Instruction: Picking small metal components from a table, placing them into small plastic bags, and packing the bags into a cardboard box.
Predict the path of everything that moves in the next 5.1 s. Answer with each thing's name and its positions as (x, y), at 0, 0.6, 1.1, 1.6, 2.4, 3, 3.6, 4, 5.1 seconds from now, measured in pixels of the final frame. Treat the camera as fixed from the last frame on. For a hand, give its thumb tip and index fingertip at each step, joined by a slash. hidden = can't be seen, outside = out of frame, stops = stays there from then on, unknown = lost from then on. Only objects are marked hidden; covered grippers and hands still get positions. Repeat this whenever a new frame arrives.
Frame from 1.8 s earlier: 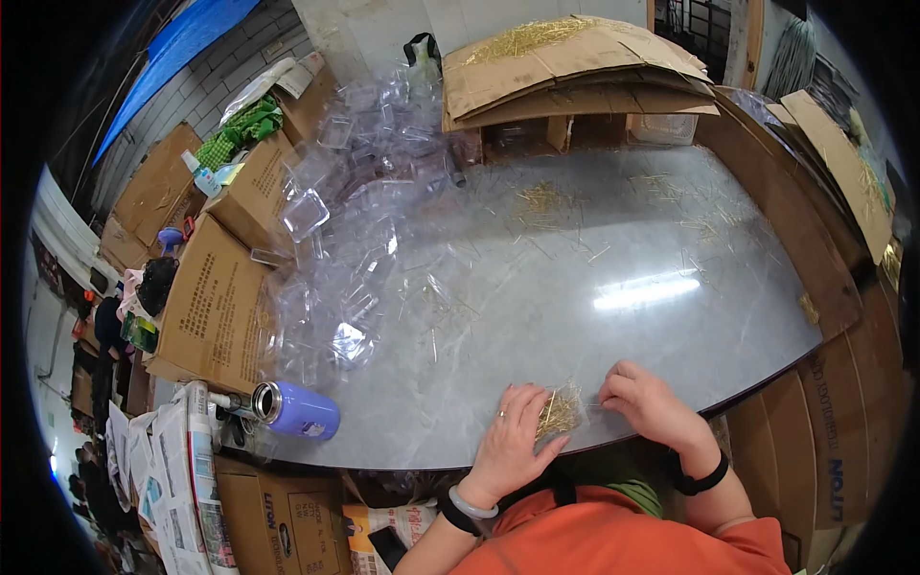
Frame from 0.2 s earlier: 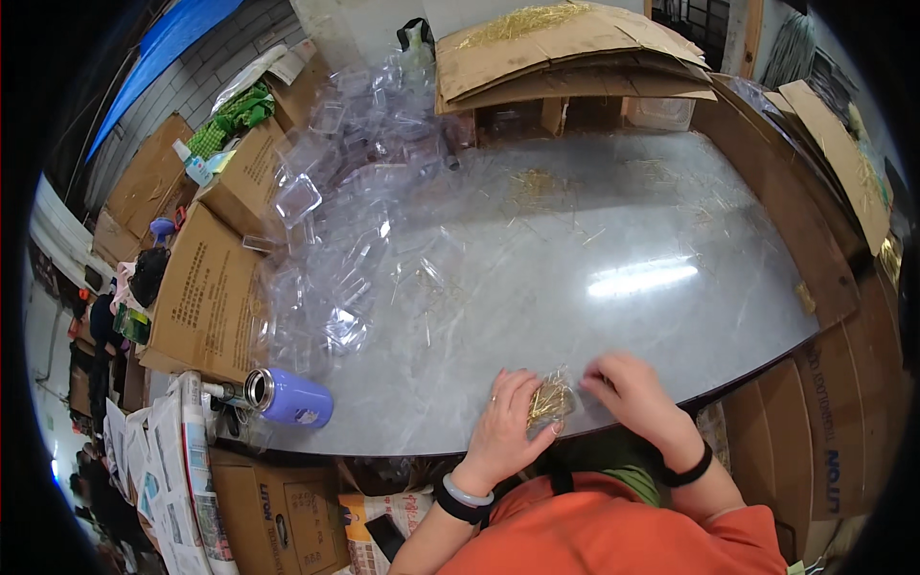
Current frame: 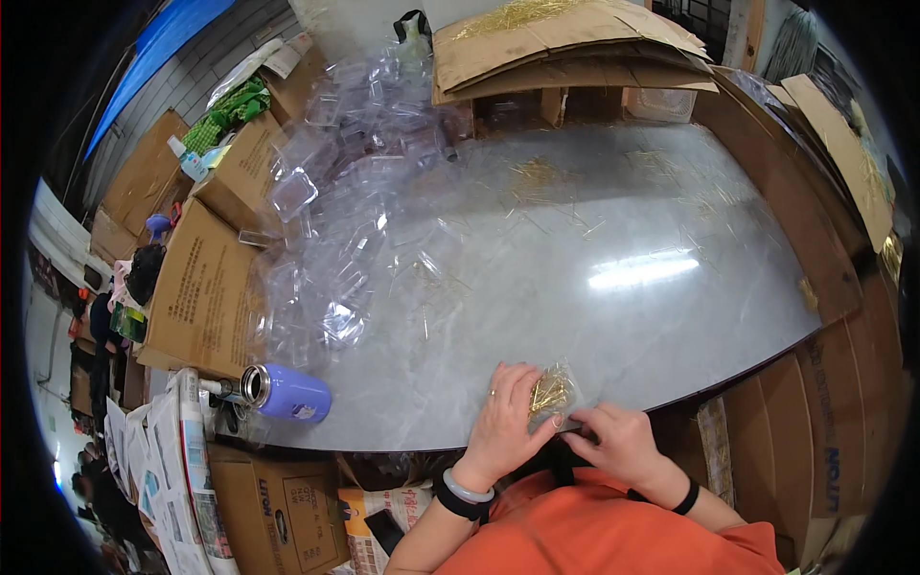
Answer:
right hand: (568, 434)/(578, 424) (566, 382)/(560, 395) (576, 413)/(587, 401) (559, 409)/(554, 402) (583, 367)/(580, 359) (564, 360)/(567, 352) (572, 369)/(576, 362) (566, 373)/(565, 363) (568, 383)/(569, 377)

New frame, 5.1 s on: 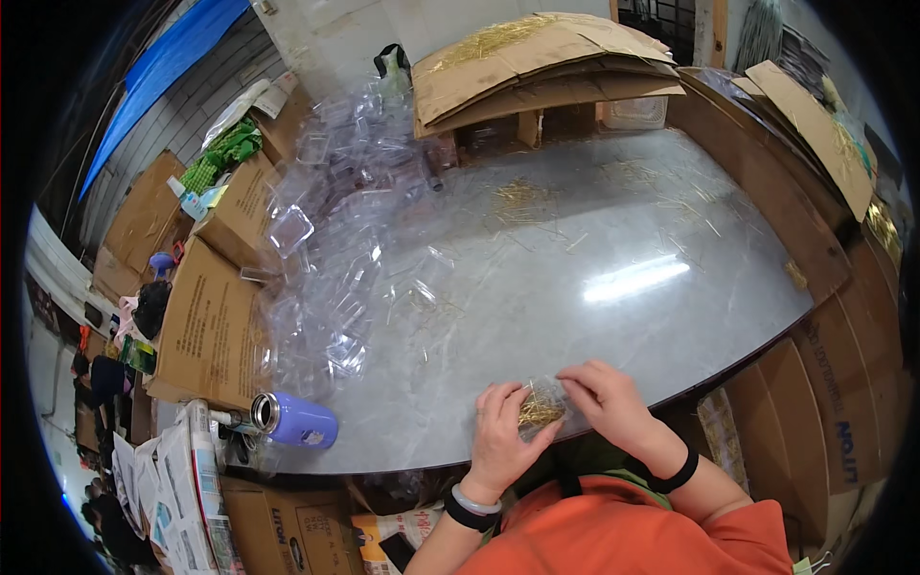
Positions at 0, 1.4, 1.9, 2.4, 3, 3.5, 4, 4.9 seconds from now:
small clear plastic box of gold pins: (540, 407) (541, 409) (539, 413) (538, 406) (561, 386) (565, 400) stops
left hand: (553, 424)/(528, 390) (559, 427)/(528, 386) (556, 429)/(527, 392) (554, 421)/(514, 382) (563, 409)/(539, 376) (573, 423)/(549, 380) (572, 421)/(540, 373) (562, 421)/(538, 368)
right hand: (565, 391)/(566, 384) (560, 386)/(564, 379) (563, 398)/(550, 388) (562, 377)/(560, 366) (573, 425)/(573, 423) (574, 375)/(578, 368) (575, 392)/(571, 375) (565, 421)/(563, 371)

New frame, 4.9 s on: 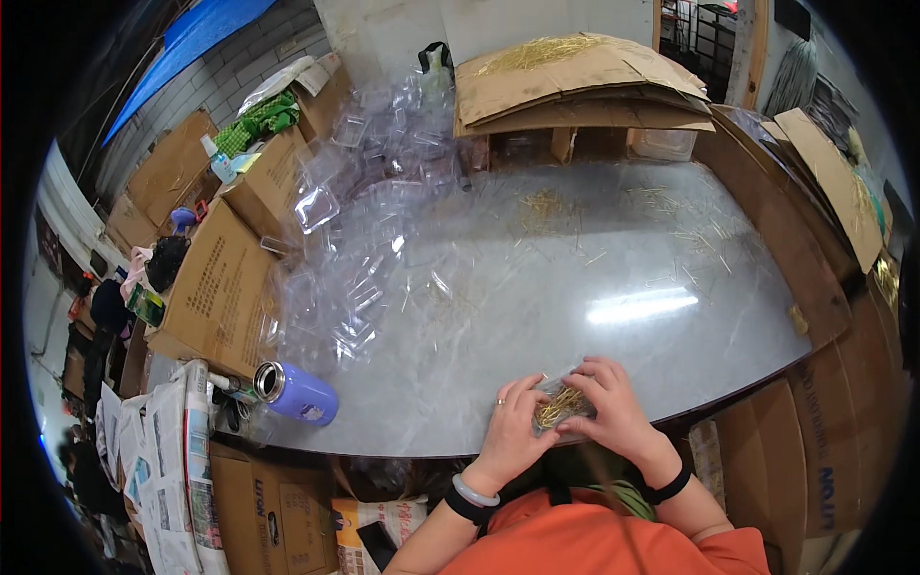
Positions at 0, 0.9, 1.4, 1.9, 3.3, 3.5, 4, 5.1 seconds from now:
left hand: (558, 429)/(542, 375) (563, 432)/(553, 391) (563, 434)/(554, 394) (565, 437)/(553, 393) (569, 427)/(555, 388) (572, 429)/(554, 388) (567, 437)/(547, 386) (564, 436)/(559, 400)
right hand: (561, 430)/(566, 380) (592, 389)/(591, 382) (593, 399)/(595, 389) (573, 433)/(580, 430) (600, 368)/(602, 364) (603, 367)/(604, 363) (580, 418)/(583, 401) (582, 432)/(578, 420)

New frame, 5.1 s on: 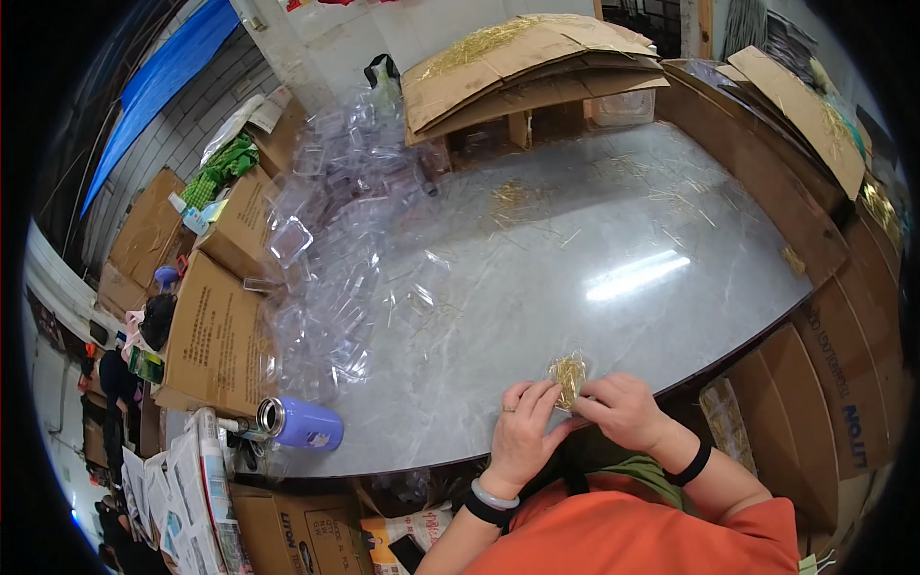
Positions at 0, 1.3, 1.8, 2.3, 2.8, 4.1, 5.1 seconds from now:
small clear plastic box of gold pins: (568, 379) (568, 379) (561, 385) (537, 400) (550, 391) (507, 388) (516, 394)
large pile of gold pins: (507, 198) (507, 198) (507, 198) (507, 198) (507, 198) (546, 239) hidden
left hand: (569, 422)/(556, 386) (554, 400)/(547, 362) (553, 394)/(549, 380) (493, 400)/(508, 360) (552, 412)/(539, 376) (517, 413)/(492, 387) (526, 426)/(496, 395)
right hand: (585, 414)/(579, 404) (584, 386)/(587, 365) (565, 417)/(572, 367) (547, 421)/(545, 372) (565, 409)/(553, 366) (549, 296)/(546, 254) (463, 246)/(462, 222)

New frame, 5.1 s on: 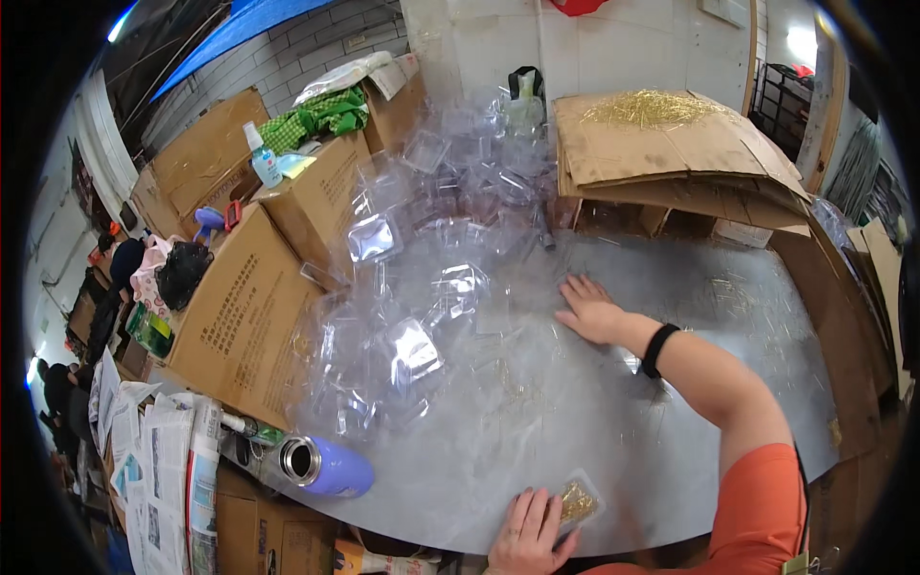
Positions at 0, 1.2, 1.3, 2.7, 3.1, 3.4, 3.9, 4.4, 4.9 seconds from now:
small clear plastic box of gold pins: (575, 502) (575, 499) (573, 500) (564, 484) (562, 475) (561, 458) stops
small bunch of gold pins: (506, 377) hidden hidden (627, 461) (632, 486) (620, 505) (640, 506) (642, 506) (637, 514)
left hand: (568, 530)/(554, 497) (576, 520)/(560, 493) (577, 520)/(560, 494) (540, 504)/(527, 473) (591, 528)/(583, 503) (588, 523)/(578, 480) (628, 523)/(629, 481) (622, 512)/(639, 481) (605, 516)/(609, 491)
right hand: (558, 316)/(563, 287) (595, 453)/(577, 413) (594, 446)/(578, 405) (616, 489)/(619, 458) (620, 511)/(636, 466) (623, 527)/(620, 493) (647, 516)/(654, 488) (638, 521)/(652, 477) (649, 525)/(654, 495)

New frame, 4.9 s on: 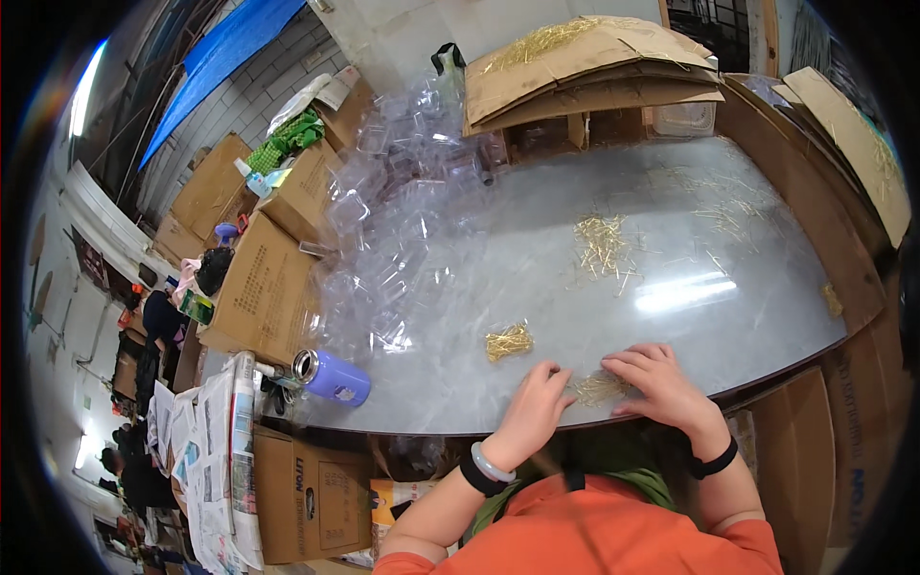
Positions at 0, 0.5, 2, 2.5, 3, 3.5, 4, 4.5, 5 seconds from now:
sparse handful of gold pins: (727, 223) (727, 223) (702, 232) (634, 345) (603, 351) (594, 364) (622, 374) hidden hidden
left hand: (572, 397)/(569, 371) (590, 399)/(591, 359) (578, 402)/(577, 384) (586, 405)/(586, 383) (584, 405)/(582, 366) (584, 404)/(570, 354) (590, 409)/(593, 361) (590, 400)/(593, 362) (574, 409)/(577, 364)
right hand: (616, 403)/(608, 367) (613, 396)/(614, 354) (673, 283)/(681, 253) (645, 379)/(660, 335) (644, 328)/(650, 315) (616, 380)/(594, 353) (642, 385)/(625, 357) (615, 375)/(613, 355) (585, 396)/(582, 356)

